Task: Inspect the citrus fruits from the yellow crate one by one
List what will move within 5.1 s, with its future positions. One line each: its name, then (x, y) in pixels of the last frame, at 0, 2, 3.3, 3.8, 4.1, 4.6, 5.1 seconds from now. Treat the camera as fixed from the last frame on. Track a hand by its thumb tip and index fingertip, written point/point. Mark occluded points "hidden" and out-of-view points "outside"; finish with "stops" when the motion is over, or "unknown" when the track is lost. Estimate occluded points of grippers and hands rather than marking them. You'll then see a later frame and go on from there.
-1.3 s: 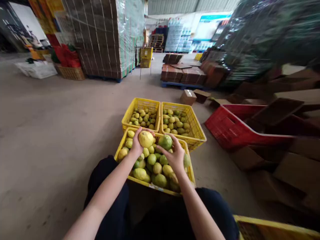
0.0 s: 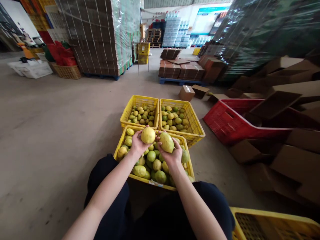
round yellow citrus fruit: (148, 135) (122, 128) hidden hidden hidden hidden hidden
large bumpy green citrus fruit: (185, 156) (185, 156) (185, 156) (185, 156) (180, 150) (162, 144) (148, 148)
left hand: (143, 130)/(149, 125) (116, 125)/(118, 118) (176, 126)/(177, 126) unknown
right hand: (170, 137)/(168, 131) (152, 132)/(153, 129) (163, 167)/(162, 164) (168, 159)/(169, 154) (178, 157)/(181, 150) (160, 148)/(165, 137) (146, 155)/(148, 142)

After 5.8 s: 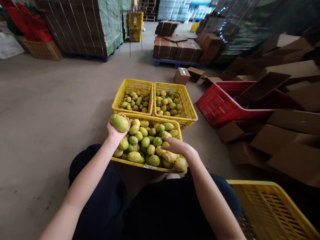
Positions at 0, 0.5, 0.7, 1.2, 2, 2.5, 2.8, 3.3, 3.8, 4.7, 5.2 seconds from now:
large bumpy green citrus fruit: (119, 123) (119, 122) (119, 122) (117, 120) (108, 121) (112, 120) (114, 120) (109, 118) (120, 120) (140, 126) (140, 127)
small yellow-green citrus fruit: hidden hidden hidden hidden hidden hidden hidden (135, 140) (154, 127) (152, 130) (151, 132)
left hand: (114, 118)/(120, 115) (113, 116)/(120, 115) (112, 115)/(119, 113) (110, 118)/(115, 113) (101, 118)/(107, 114) (105, 117)/(111, 113) (107, 116)/(112, 113) (103, 116)/(108, 112) (115, 117)/(121, 111) (134, 117)/(138, 114) (135, 118)/(144, 123)

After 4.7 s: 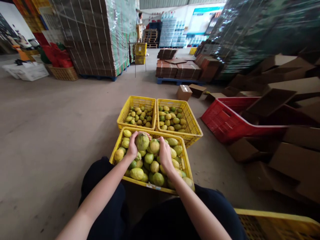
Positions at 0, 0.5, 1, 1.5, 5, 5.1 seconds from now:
small yellow-green citrus fruit: (154, 146) (153, 147) (153, 145) (155, 142) (146, 135) (146, 136)
left hand: (136, 132)/(140, 130) (137, 133)/(146, 138) (136, 136)/(141, 132) (137, 132)/(141, 130) (130, 129)/(135, 131) (132, 130)/(138, 131)

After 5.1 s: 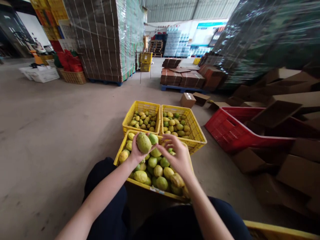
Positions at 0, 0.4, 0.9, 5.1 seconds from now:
large bumpy green citrus fruit: (143, 143) (152, 146) (172, 142) hidden
left hand: (139, 133)/(146, 134) (148, 135)/(155, 136) (159, 146)/(152, 132) (143, 162)/(141, 158)
right hand: (156, 147)/(158, 138) (147, 151)/(153, 142) (167, 146)/(174, 136) (179, 141)/(177, 141)

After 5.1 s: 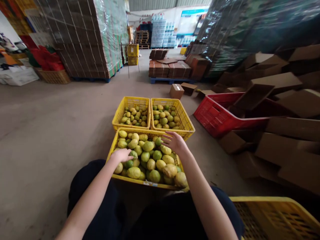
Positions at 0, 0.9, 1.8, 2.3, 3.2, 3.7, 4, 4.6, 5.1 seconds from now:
large yellow citrus fruit: hidden (166, 158) (181, 143) (181, 143) (160, 144) (157, 144) (154, 145) (156, 145) (151, 144)
oval yellow-green citrus fruit: hidden hidden hidden hidden (139, 133) (146, 147) (140, 144) (136, 141) (135, 142)
left hand: (134, 158)/(132, 154) (132, 156)/(130, 154) (137, 158)/(133, 157) (135, 154)/(132, 152) (137, 130)/(137, 131) (150, 148)/(146, 145) (137, 137)/(141, 135) (133, 132)/(137, 132) (133, 134)/(139, 132)
right hand: (167, 133)/(165, 133) (161, 148)/(164, 144) (188, 136)/(179, 132) (188, 137)/(180, 134) (164, 136)/(163, 138) unknown

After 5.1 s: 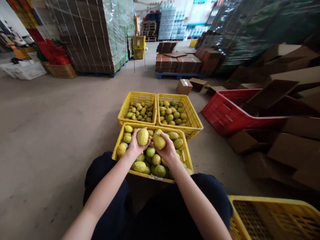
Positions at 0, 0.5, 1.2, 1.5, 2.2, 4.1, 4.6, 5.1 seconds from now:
left hand: (140, 129)/(146, 127) (140, 127)/(146, 128) (139, 128)/(146, 127) (137, 131)/(144, 129) (138, 127)/(144, 129) (136, 130)/(139, 129) (137, 128)/(141, 125) (137, 130)/(140, 124)

